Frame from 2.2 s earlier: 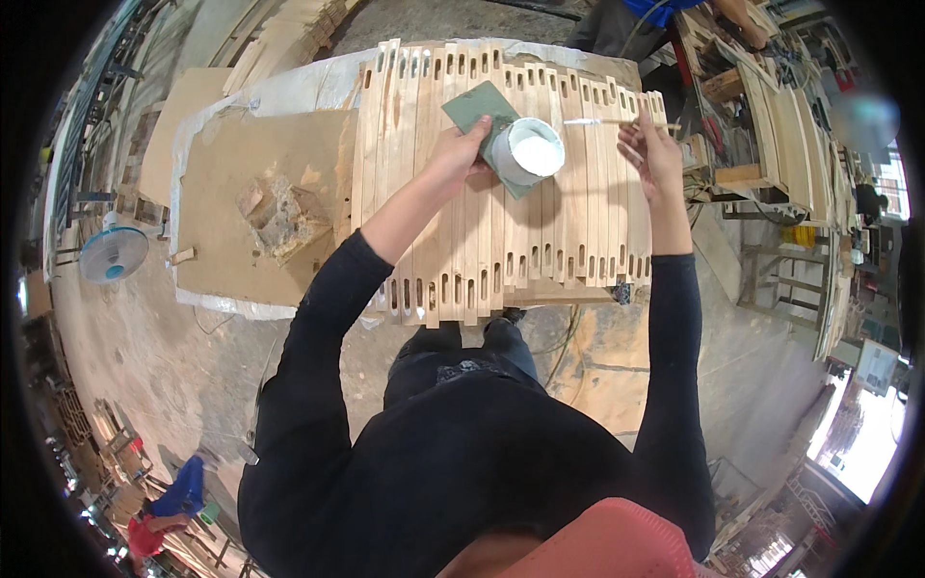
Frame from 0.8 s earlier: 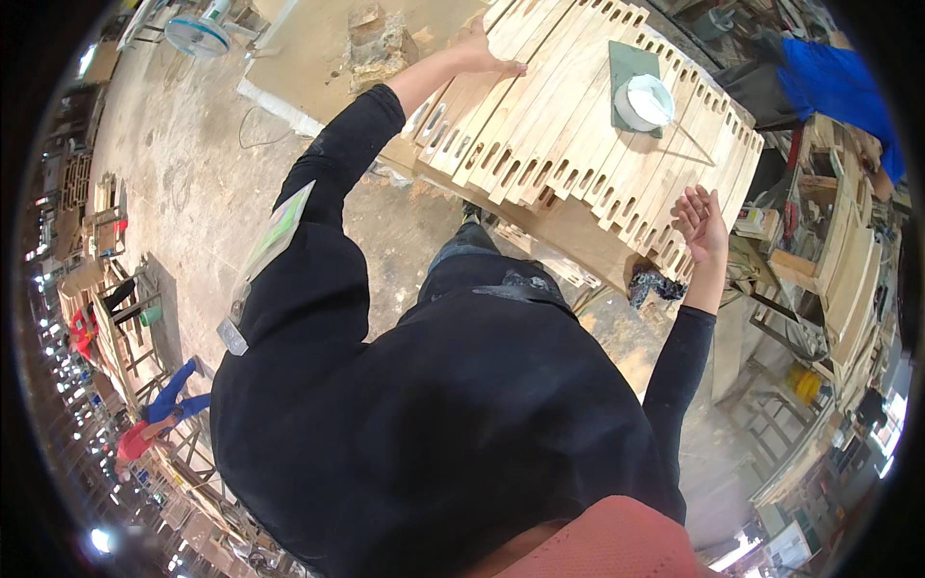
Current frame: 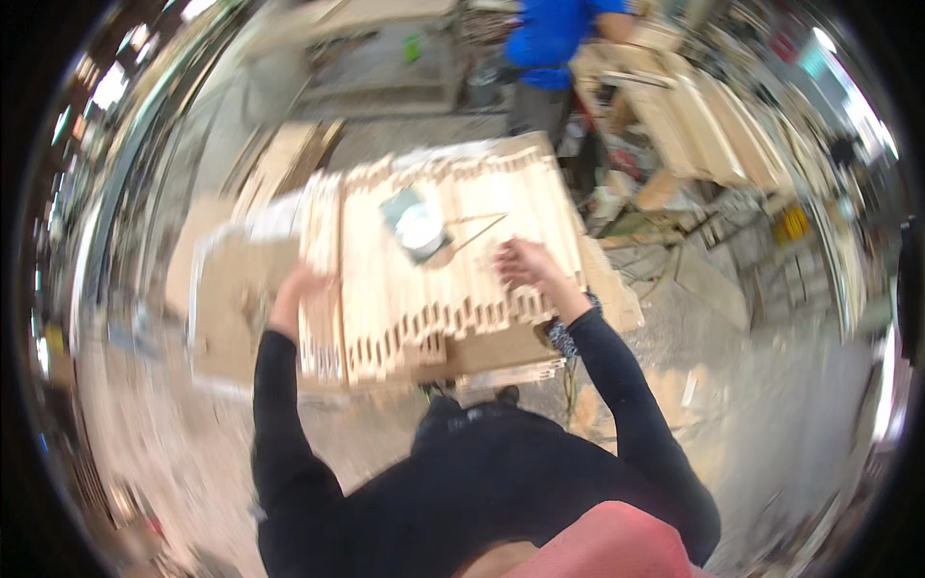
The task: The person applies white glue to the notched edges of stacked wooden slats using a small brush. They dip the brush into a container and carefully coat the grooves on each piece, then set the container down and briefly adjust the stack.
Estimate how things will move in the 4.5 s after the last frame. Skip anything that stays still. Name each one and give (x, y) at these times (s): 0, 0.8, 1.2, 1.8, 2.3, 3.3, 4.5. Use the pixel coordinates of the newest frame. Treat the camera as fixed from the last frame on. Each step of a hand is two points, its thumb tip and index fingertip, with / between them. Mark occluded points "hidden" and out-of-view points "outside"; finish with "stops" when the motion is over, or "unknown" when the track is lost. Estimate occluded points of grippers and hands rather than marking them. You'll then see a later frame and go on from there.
bunch of slotted wooden slats: (321, 275) (323, 275) (257, 240) (557, 101) (746, 132) (726, 141) (734, 136)
left hand: (344, 278)/(333, 241) (324, 258)/(318, 247) (242, 202)/(254, 201) (571, 35)/(560, 56) (765, 109)/(750, 113) (740, 124)/(725, 118) (414, 456)/(397, 438)
right hand: (513, 233)/(500, 247) (680, 350)/(671, 346) (646, 470)/(640, 465) (680, 422)/(672, 423) (684, 447)/(676, 449) (658, 438)/(652, 437) (653, 366)/(649, 374)

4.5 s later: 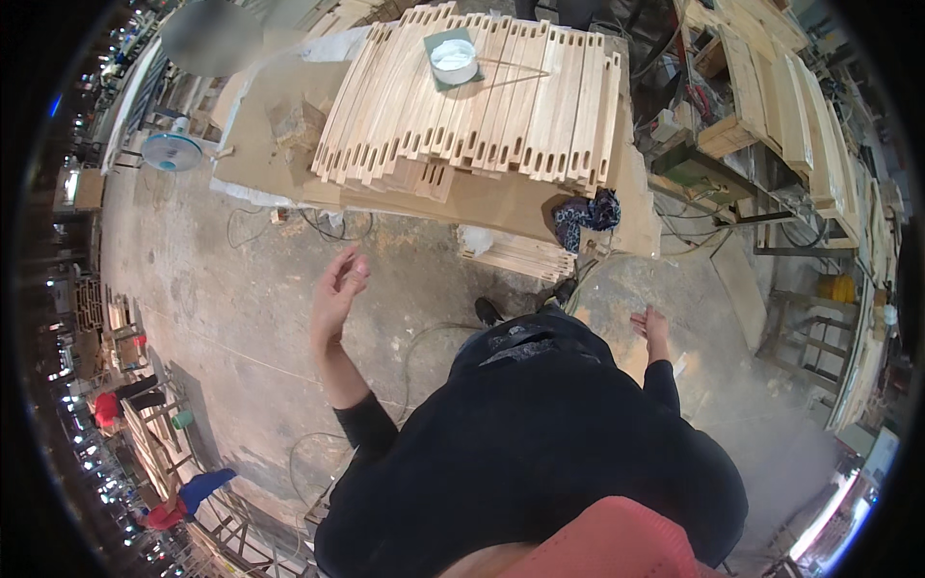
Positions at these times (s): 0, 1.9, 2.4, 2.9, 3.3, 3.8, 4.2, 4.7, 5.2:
white glue cup on green base plate: (452, 61) (452, 61) (449, 66) (453, 71) (460, 84) (530, 127) (556, 147) (575, 165) (546, 182)
thin wooden glue brush: (509, 65) (505, 72) (498, 71) (522, 59) (557, 51) (614, 98) (625, 118) (623, 119) (611, 120)
left hand: (360, 266)/(355, 247) (425, 55)/(437, 43) (406, 61)/(404, 56) (424, 75)/(428, 78) (429, 94)/(428, 94) (480, 122)/(477, 124) (493, 139)/(493, 140) (512, 154)/(511, 156) (482, 180)/(477, 180)
right hand: (648, 301)/(641, 309) (543, 71)/(523, 86) (539, 68)/(526, 76) (530, 51)/(529, 58) (565, 49)/(553, 49) (606, 99)/(603, 102) (624, 107)/(618, 114) (627, 105)/(620, 114) (606, 107)/(604, 111)

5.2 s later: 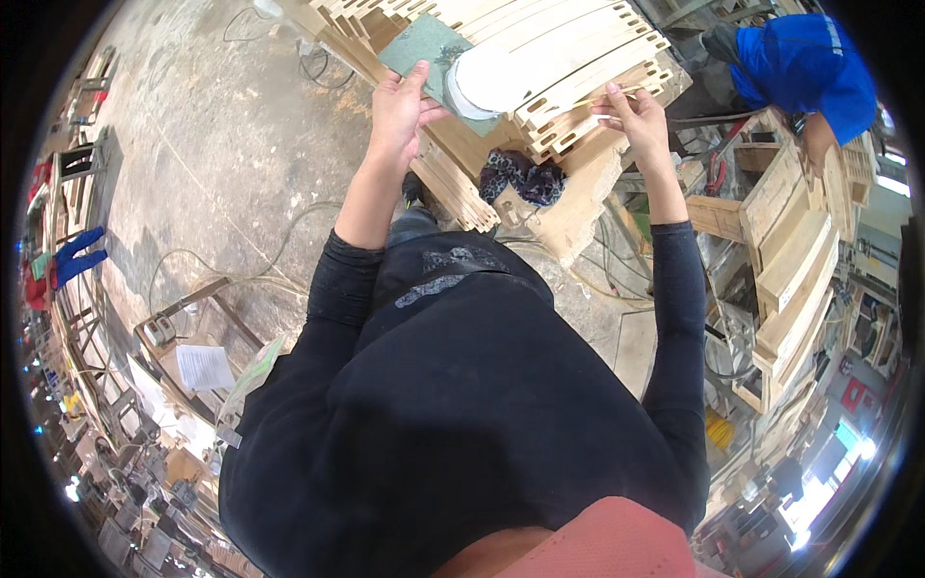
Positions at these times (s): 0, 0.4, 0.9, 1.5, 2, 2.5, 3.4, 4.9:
white glue cup on green base plate: (471, 79) (461, 83) (457, 77) (467, 73) (491, 76) (485, 83) (448, 79) (468, 76)
thin wooden glue brush: (607, 98) (602, 95) (580, 86) (623, 65) (593, 81) (605, 83) (597, 70) (569, 72)
left hand: (426, 62)/(426, 64) (415, 68)/(418, 69) (409, 64)/(409, 66) (422, 54)/(425, 55) (446, 50)/(450, 54) (440, 60)/(443, 61) (405, 65)/(405, 64) (425, 52)/(429, 54)
right hand: (612, 85)/(609, 92) (606, 77)/(606, 84) (573, 88)/(579, 84) (611, 69)/(605, 65) (595, 73)/(593, 77) (617, 77)/(608, 82) (588, 64)/(595, 69) (561, 68)/(568, 73)

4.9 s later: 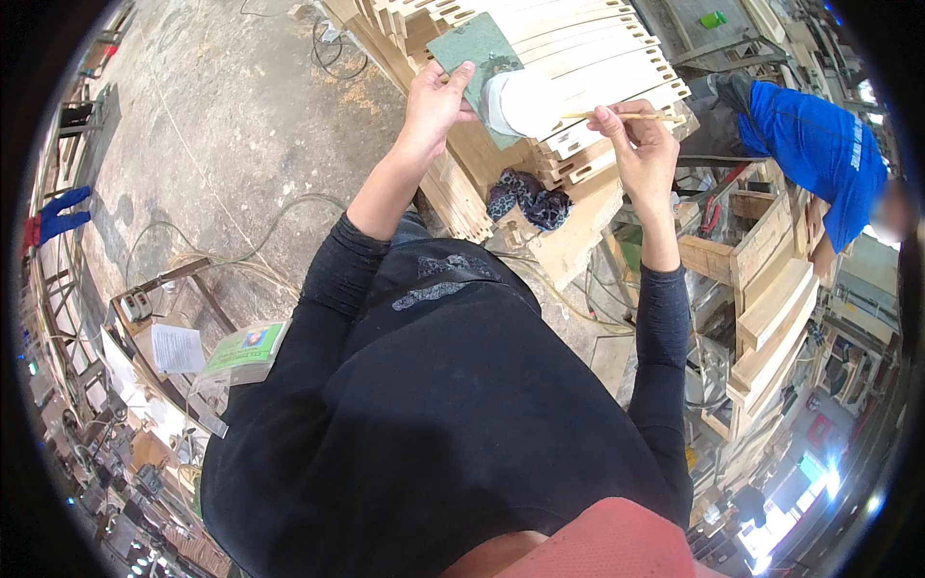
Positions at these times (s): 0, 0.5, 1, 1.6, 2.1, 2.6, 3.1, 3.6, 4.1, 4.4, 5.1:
white glue cup on green base plate: (507, 97) (509, 97) (488, 88) (487, 86) (478, 85) (484, 85) (509, 89) (507, 91) (480, 76) stops
thin wooden glue brush: (610, 116) (601, 114) (619, 120) (619, 114) (595, 103) (618, 101) (606, 107) (612, 103) (608, 112) (612, 102) (584, 93)
left hand: (471, 66)/(473, 67) (471, 67)/(471, 68) (451, 65)/(450, 66) (448, 64)/(448, 65) (439, 63)/(438, 62) (443, 61)/(445, 64) (471, 59)/(470, 61) (466, 61)/(466, 63) (438, 54)/(438, 56) (436, 56)/(435, 59) (429, 59)/(424, 61)
right hand: (605, 111)/(608, 116) (619, 109)/(610, 112) (628, 113)/(621, 115) (617, 105)/(617, 110) (580, 106)/(589, 105) (605, 104)/(609, 100) (600, 101)/(601, 103) (620, 95)/(612, 99) (610, 103)/(607, 106) (607, 94)/(607, 97) (567, 101)/(578, 98)

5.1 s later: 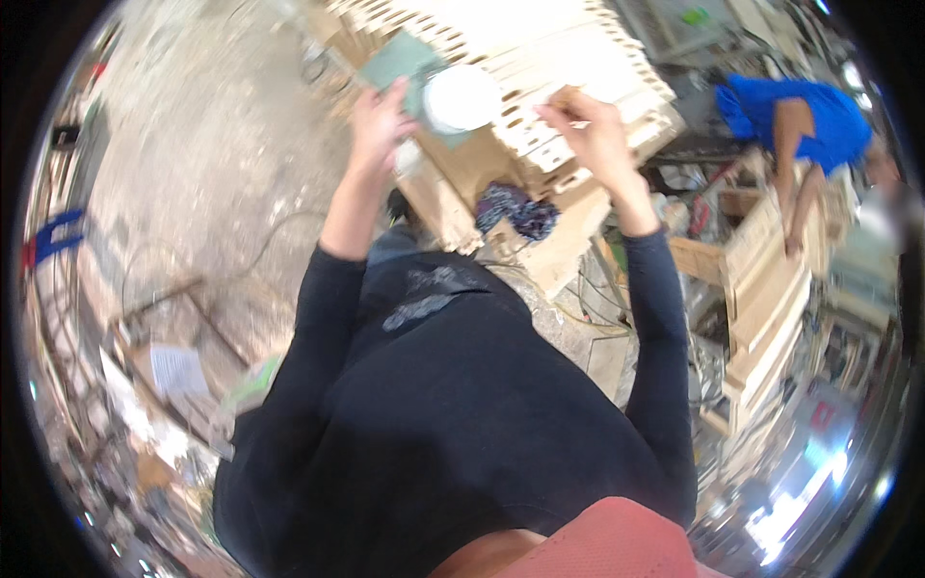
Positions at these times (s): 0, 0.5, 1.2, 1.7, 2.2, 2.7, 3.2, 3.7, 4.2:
white glue cup on green base plate: (448, 94) (439, 80) (480, 76) (480, 75) (478, 75) (482, 77) (500, 78) (542, 64) (586, 58)
thin wooden glue brush: (558, 104) (613, 90) (625, 97) (616, 92) (625, 95) (624, 98) (638, 103) (659, 98) (666, 98)
left hand: (404, 82)/(399, 83) (404, 62)/(397, 62) (447, 48)/(443, 46) (445, 48)/(442, 46) (447, 51)/(440, 47) (448, 52)/(442, 48) (462, 49)/(459, 49) (513, 29)/(512, 29) (572, 23)/(568, 27)
right hand: (541, 114)/(552, 110) (602, 97)/(603, 92) (622, 94)/(612, 103) (618, 88)/(606, 95) (618, 91)/(609, 97) (617, 94)/(607, 100) (642, 99)/(634, 99) (655, 92)/(656, 94) (673, 91)/(668, 97)

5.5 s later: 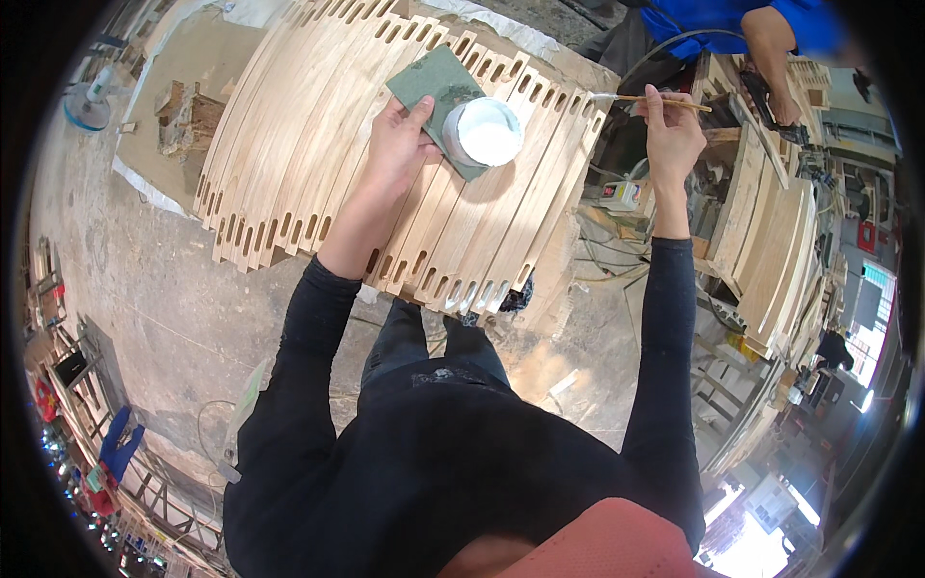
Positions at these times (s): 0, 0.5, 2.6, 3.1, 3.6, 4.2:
thin wooden glue brush: (650, 100) (637, 93) (556, 139) (641, 102) (631, 99) (619, 82)
right hand: (651, 90)/(654, 99) (625, 83)/(633, 95) (587, 127)/(575, 133) (646, 91)/(648, 101) (632, 90)/(636, 101) (611, 72)/(622, 82)

